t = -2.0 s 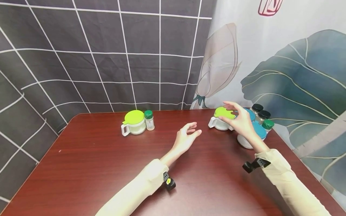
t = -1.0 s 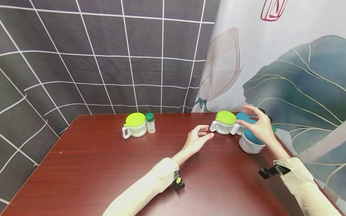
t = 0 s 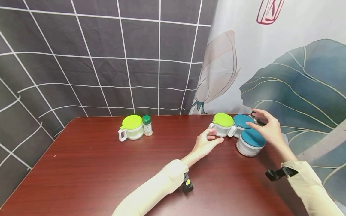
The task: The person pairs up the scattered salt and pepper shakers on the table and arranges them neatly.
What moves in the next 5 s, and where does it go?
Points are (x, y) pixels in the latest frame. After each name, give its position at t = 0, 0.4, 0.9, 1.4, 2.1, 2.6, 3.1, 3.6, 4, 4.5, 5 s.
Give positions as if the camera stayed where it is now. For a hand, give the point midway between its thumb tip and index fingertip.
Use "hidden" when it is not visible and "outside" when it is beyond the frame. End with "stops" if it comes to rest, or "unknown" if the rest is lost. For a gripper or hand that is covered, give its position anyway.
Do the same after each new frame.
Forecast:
left hand: (223, 135) (227, 136) (230, 136) (237, 137) (240, 137) (243, 139) (247, 141) (250, 140) stops
right hand: (253, 116) (256, 116) (261, 116) (265, 115) (266, 116) (266, 117) (267, 117) (266, 119) stops

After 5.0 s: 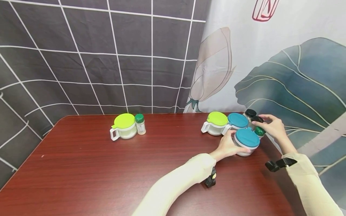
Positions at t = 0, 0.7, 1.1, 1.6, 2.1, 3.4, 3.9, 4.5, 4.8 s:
black-capped pepper shaker: (255, 124) (255, 124) (255, 124) (255, 124) (255, 124) (255, 124) (255, 124) (260, 124) (262, 122)
left hand: (246, 141) (247, 142) (244, 143) (238, 143) (238, 143) (238, 145) (237, 146) (237, 147) (234, 145)
right hand: (261, 119) (262, 118) (263, 118) (264, 119) (263, 120) (264, 122) (266, 122) (268, 121) (270, 118)

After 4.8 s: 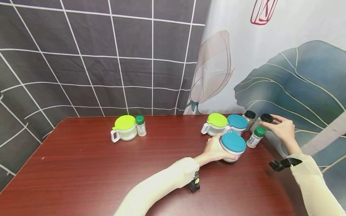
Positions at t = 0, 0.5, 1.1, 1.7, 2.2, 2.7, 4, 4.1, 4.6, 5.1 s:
black-capped pepper shaker: (261, 123) (262, 121) (264, 119) (260, 117) (257, 116) (250, 118) (236, 124) (235, 124) (227, 126) (219, 127)
left hand: (234, 146) (226, 145) (216, 143) (208, 141) (203, 140) (199, 140) (190, 137) (189, 137) (185, 136) (181, 135)
right hand: (269, 119) (272, 116) (273, 114) (270, 112) (265, 110) (258, 113) (243, 120) (242, 120) (234, 121) (225, 122)

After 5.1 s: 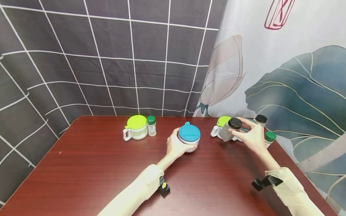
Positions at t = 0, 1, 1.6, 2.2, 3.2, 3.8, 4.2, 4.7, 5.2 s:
black-capped pepper shaker: (230, 129) (213, 129) (206, 130) (199, 130) (195, 129) (194, 129) stops
left hand: (191, 136) (184, 133) (182, 132) (180, 130) (179, 129) (177, 127) (179, 126) stops
right hand: (236, 125) (218, 124) (209, 125) (202, 125) (197, 124) stops

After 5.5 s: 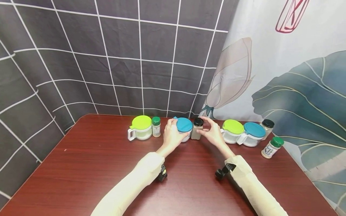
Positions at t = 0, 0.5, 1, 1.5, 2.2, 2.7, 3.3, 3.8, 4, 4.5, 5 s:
left hand: (186, 126) (186, 125) (186, 125) (186, 127) (186, 128) (193, 134) (205, 143) (211, 142) (213, 143) (216, 142) (216, 138)
right hand: (201, 124) (201, 123) (201, 123) (202, 124) (204, 127) (209, 129) (219, 132) (231, 134) (236, 137) (242, 143) (254, 140)

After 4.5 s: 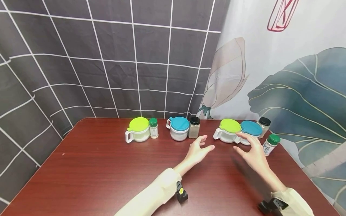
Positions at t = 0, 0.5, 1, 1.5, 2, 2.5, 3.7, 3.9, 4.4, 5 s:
left hand: (213, 141) (213, 137) (216, 132) (219, 130) (221, 129) (223, 132) (222, 134) (221, 133) stops
right hand: (239, 141) (250, 139) (260, 137) (267, 136) (272, 137) (274, 138) (275, 140) (274, 140) stops

